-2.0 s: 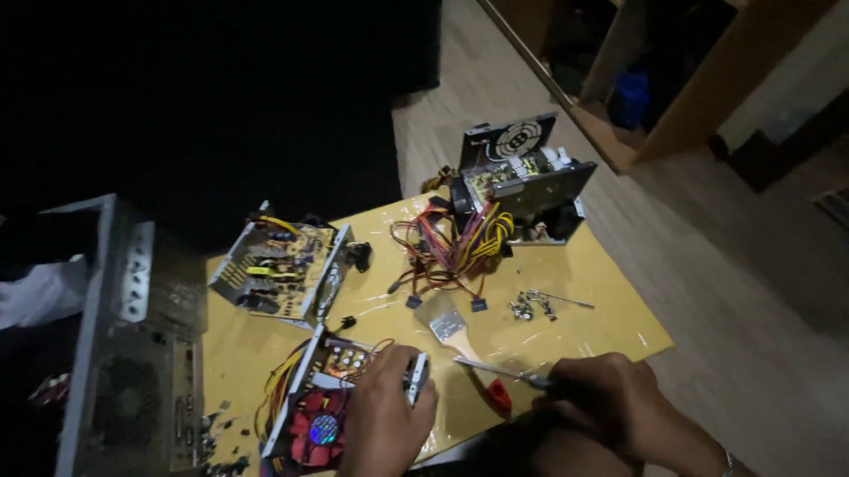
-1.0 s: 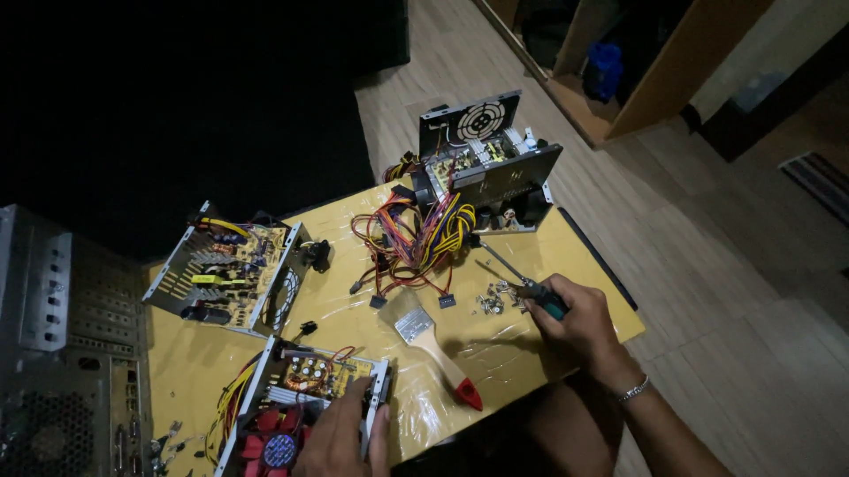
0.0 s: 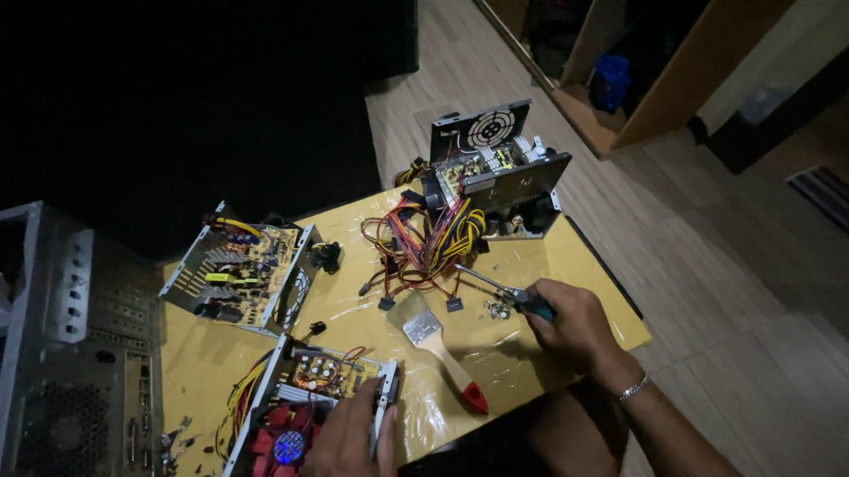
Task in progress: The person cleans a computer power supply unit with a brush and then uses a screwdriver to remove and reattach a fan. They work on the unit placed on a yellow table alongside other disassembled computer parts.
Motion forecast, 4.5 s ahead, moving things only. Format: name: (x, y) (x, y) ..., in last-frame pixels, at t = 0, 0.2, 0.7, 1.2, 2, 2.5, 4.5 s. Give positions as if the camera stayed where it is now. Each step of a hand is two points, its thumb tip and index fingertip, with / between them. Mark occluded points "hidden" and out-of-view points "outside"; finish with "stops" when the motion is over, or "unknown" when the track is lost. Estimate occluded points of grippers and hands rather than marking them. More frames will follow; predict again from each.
green-handled screwdriver: (517, 294) (549, 293) (510, 367) (478, 403) (485, 418) hidden (454, 418)
open power supply with red fan: (314, 415) (315, 415) (311, 415) (311, 415) (311, 415) (311, 415) (304, 428)
left hand: (391, 406)/(379, 378) (396, 411)/(373, 383) (488, 438)/(490, 431) (378, 408)/(384, 405) (382, 398)/(394, 393) (401, 429)/(391, 401) (314, 406)/(310, 379)
right hand: (528, 313)/(534, 307) (530, 311)/(536, 299) (485, 429)/(507, 419) (510, 437)/(489, 396) (504, 442)/(479, 420) unknown

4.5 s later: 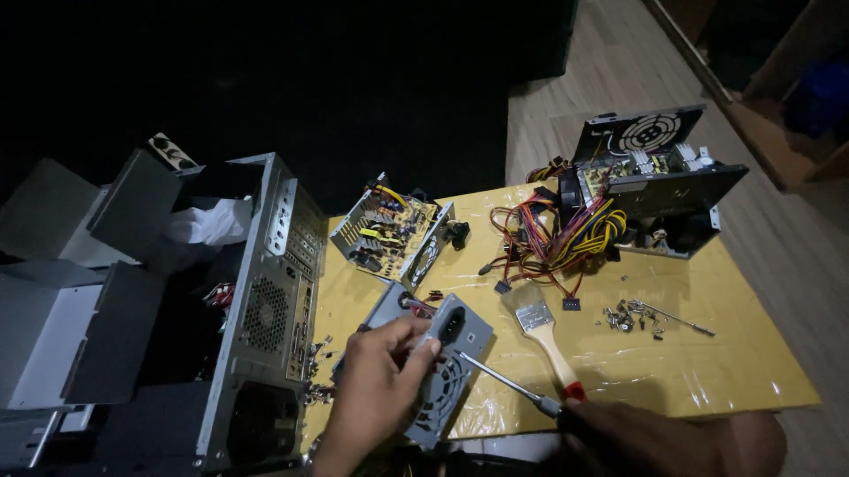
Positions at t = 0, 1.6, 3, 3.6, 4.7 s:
green-handled screwdriver: (549, 405) (574, 418) (571, 421) stops
left hand: (435, 343)/(432, 323) (480, 381)/(478, 362) stops
right hand: (590, 462)/(576, 399) (609, 441)/(601, 418) (584, 444)/(585, 417) (585, 445)/(588, 424) (577, 445)/(583, 416)

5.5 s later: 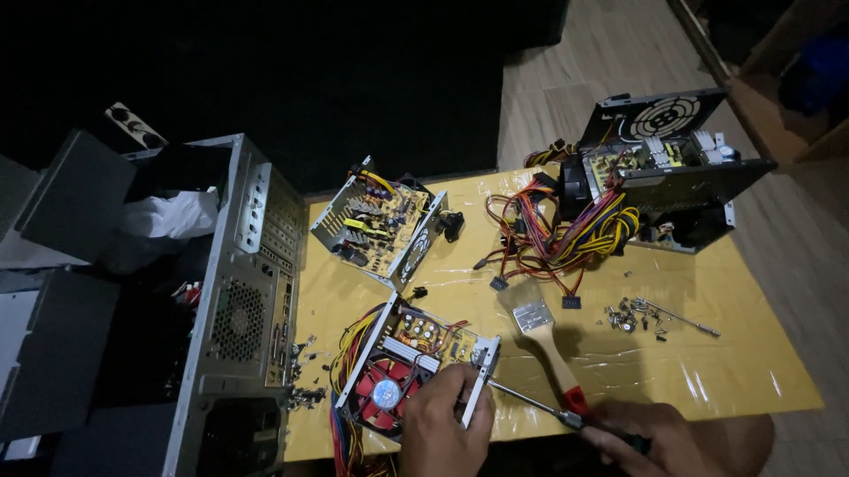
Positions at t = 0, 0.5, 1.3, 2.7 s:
green-handled screwdriver: (570, 419) (573, 414) (571, 420) (590, 403)
left hand: (482, 388)/(479, 389) (480, 387)/(481, 375) (481, 388)/(481, 374) (500, 372)/(487, 355)
right hand: (584, 439)/(576, 429) (586, 427)/(580, 420) (580, 446)/(589, 428) (610, 426)/(602, 401)

